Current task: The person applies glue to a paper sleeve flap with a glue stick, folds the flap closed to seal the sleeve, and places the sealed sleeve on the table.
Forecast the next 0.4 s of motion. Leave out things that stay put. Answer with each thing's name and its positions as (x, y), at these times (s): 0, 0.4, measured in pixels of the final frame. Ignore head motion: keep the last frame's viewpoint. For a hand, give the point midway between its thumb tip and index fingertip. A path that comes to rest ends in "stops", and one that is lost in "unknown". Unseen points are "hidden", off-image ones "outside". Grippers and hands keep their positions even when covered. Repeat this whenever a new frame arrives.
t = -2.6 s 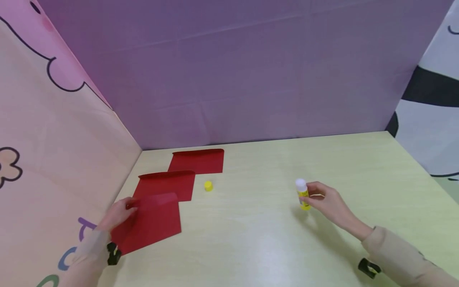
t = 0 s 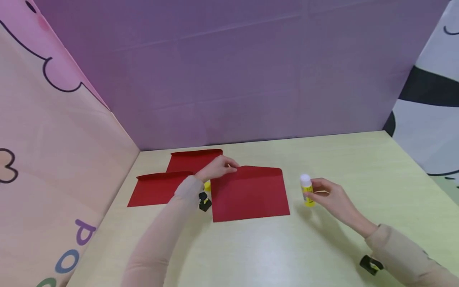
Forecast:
red paper sleeve: (249, 194) (258, 197)
left hand: (240, 169) (249, 173)

